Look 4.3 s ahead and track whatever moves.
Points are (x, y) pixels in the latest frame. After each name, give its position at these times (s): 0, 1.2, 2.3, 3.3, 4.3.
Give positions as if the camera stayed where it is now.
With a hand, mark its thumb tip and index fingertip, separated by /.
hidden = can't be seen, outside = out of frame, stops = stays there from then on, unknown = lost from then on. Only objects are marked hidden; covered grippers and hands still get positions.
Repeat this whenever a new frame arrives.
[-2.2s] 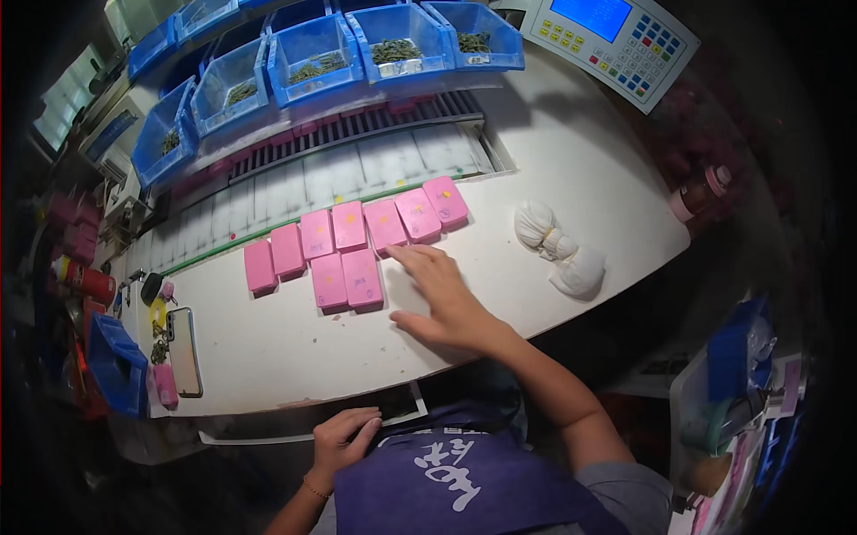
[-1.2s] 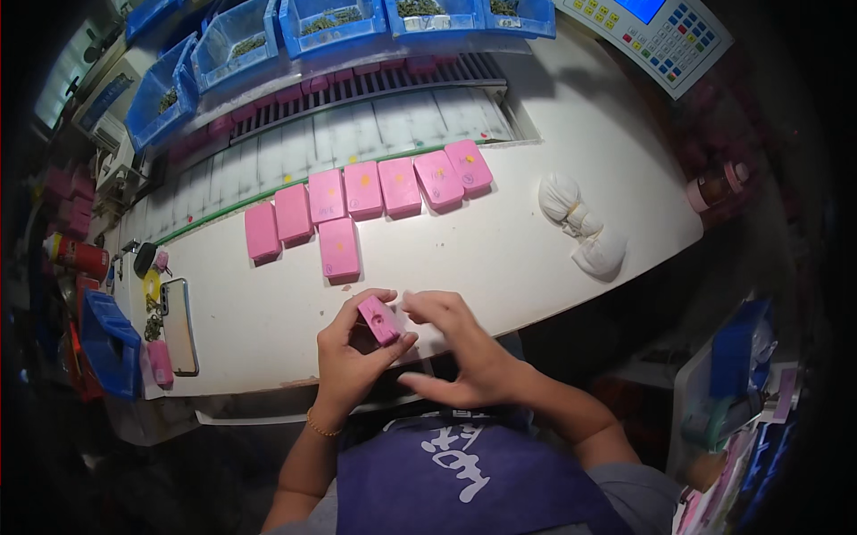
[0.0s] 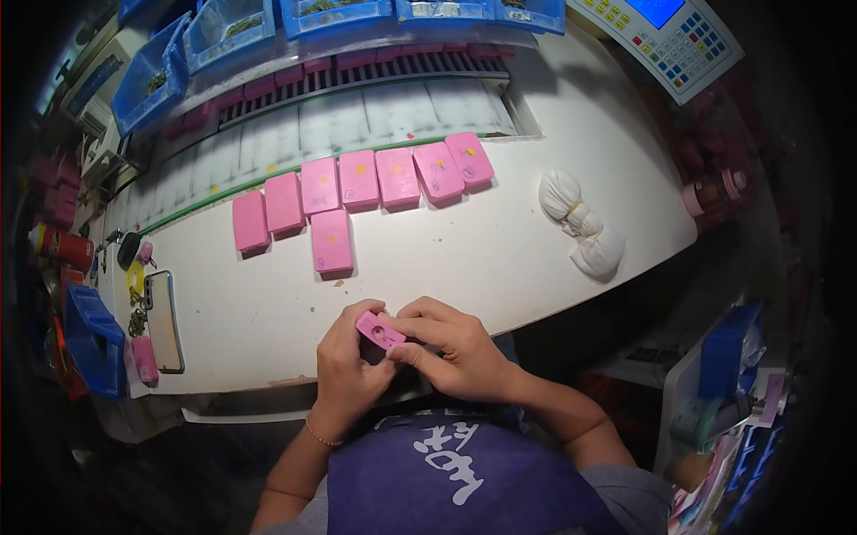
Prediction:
pink rubber mold: (380, 333) (374, 337) (368, 332) (363, 336) (367, 345)
left hand: (406, 346)/(379, 309) (381, 353)/(356, 307) (373, 350)/(359, 344) (302, 306)/(352, 277) (318, 293)/(373, 275)
right hand: (396, 353)/(380, 321) (389, 341)/(371, 270) (394, 327)/(382, 262) (404, 387)/(407, 295) (393, 413)/(406, 312)

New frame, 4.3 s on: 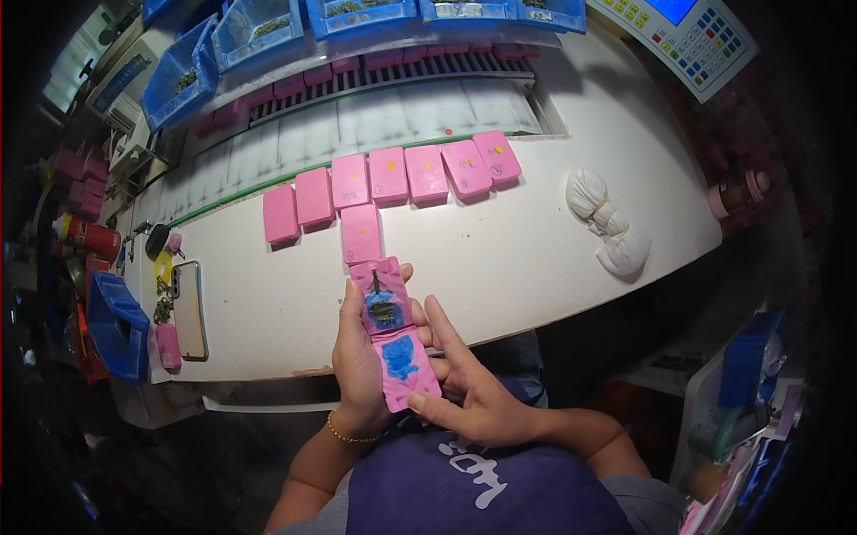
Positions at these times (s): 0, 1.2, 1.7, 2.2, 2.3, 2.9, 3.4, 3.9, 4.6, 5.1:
pink rubber mold: (392, 336) (410, 345) (416, 346) (419, 345) (420, 345) (396, 340) (376, 326) (397, 323) (423, 339) (418, 329)
small olive-green wax casting: (383, 310) (404, 327) (411, 328) (414, 327) (415, 328) hidden hidden hidden (416, 325) (414, 327)
left hand: (346, 283)/(401, 268) (367, 287)/(429, 303) (381, 283)/(433, 308) (384, 284)/(433, 305) (388, 285)/(436, 307) (364, 281)/(403, 300) (343, 270)/(387, 294) (360, 271)/(396, 295) (435, 325)/(421, 289) (392, 320)/(432, 323)
right hand: (414, 404)/(432, 305) (434, 307)/(422, 262) (441, 307)/(429, 287) (439, 306)/(428, 288) (440, 309)/(431, 291) (484, 264)/(485, 220) (703, 85)/(723, 88) (698, 71)/(724, 77) (435, 289)/(426, 300) (446, 291)/(433, 304)

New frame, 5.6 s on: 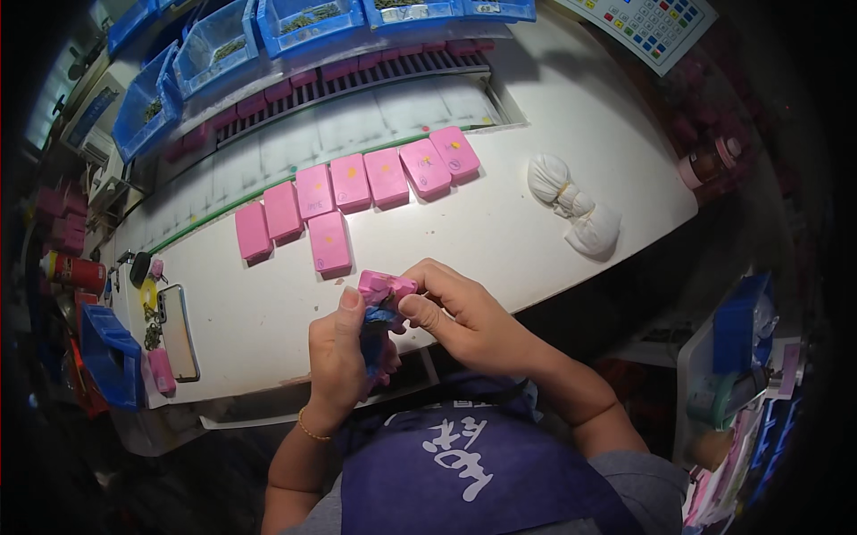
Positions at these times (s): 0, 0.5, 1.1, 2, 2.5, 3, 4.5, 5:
pink rubber mold: (382, 325) (386, 331) (387, 332) (387, 339) (396, 337) (404, 321) (398, 340) (399, 344)
small olive-green wax casting: (384, 329) (382, 331) (383, 326) (386, 328) (398, 318) (408, 323) (399, 339) (401, 342)
left hand: (345, 289)/(397, 321) (350, 286)/(401, 315) (359, 284)/(399, 316) (357, 285)/(404, 321) (428, 345)/(422, 317) (403, 340)/(408, 313) (400, 348)/(397, 328) (411, 358)/(402, 333)
right hand: (403, 302)/(401, 305) (406, 318)/(397, 309) (410, 316)/(395, 268) (412, 312)/(388, 264) (417, 277)/(411, 252) (423, 277)/(426, 263) (419, 316)/(413, 311) (418, 323)/(416, 315)

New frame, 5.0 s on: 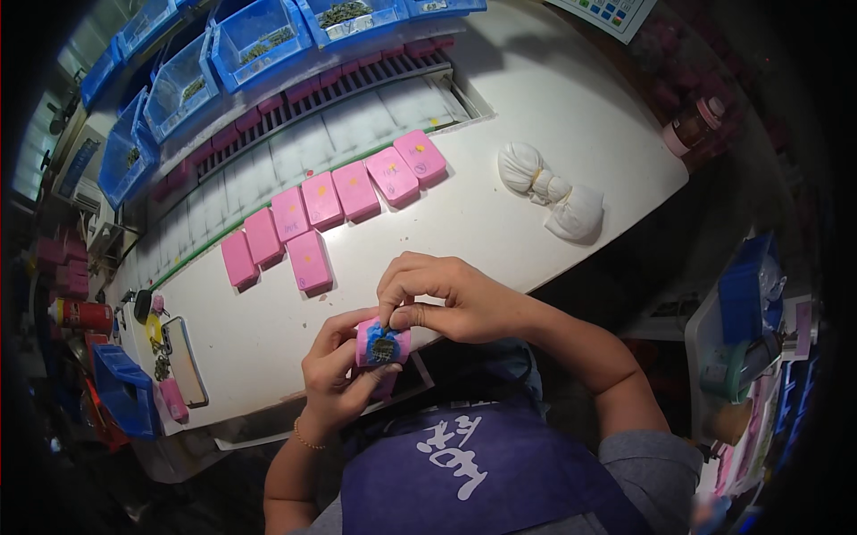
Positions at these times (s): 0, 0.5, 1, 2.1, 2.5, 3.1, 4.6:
pink rubber mold: (382, 350) (383, 352) (374, 307) (415, 290) stops
small olive-green wax casting: (383, 348) (385, 348) (350, 246) (331, 175) (326, 153) (325, 154) (322, 162)
left hand: (397, 363)/(385, 339) (401, 365)/(388, 340) (389, 314)/(380, 298) (431, 294)/(397, 295) (431, 294)/(402, 292) (431, 296)/(420, 280) (430, 295)/(412, 288)

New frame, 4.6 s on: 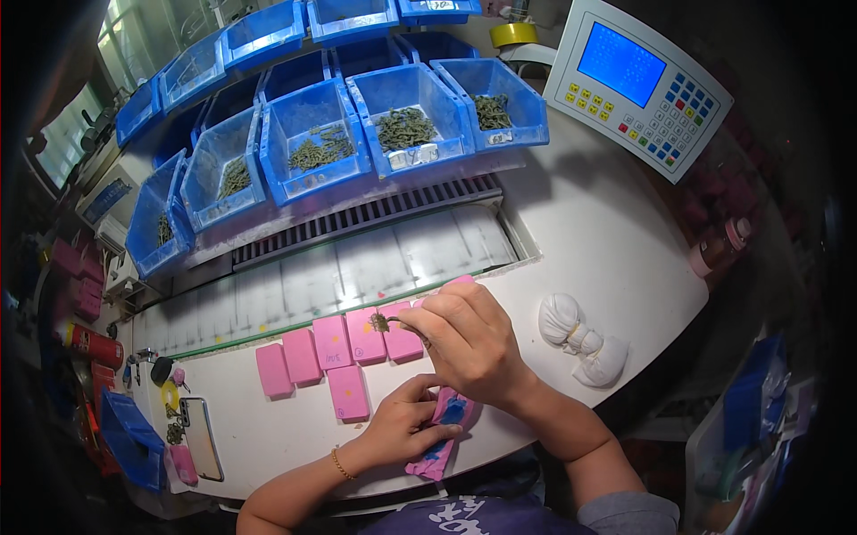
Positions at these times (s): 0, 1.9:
right hand: (426, 341)/(411, 306) (417, 318)/(420, 305)

